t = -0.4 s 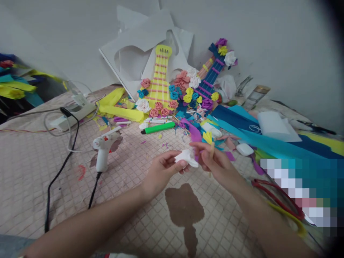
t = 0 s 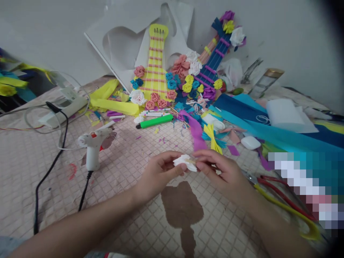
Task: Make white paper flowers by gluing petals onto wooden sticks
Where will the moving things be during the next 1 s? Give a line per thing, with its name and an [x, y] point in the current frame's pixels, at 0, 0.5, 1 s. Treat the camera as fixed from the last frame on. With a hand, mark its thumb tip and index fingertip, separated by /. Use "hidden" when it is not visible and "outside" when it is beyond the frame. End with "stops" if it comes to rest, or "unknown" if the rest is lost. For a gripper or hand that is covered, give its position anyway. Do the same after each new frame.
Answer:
white paper flower petals: [185, 163] [187, 169] [189, 173]
left hand: [188, 166]/[188, 160] [188, 172]/[192, 166] [187, 165]/[191, 174]
right hand: [198, 164]/[191, 156] [197, 167]/[190, 162] [193, 169]/[189, 166]

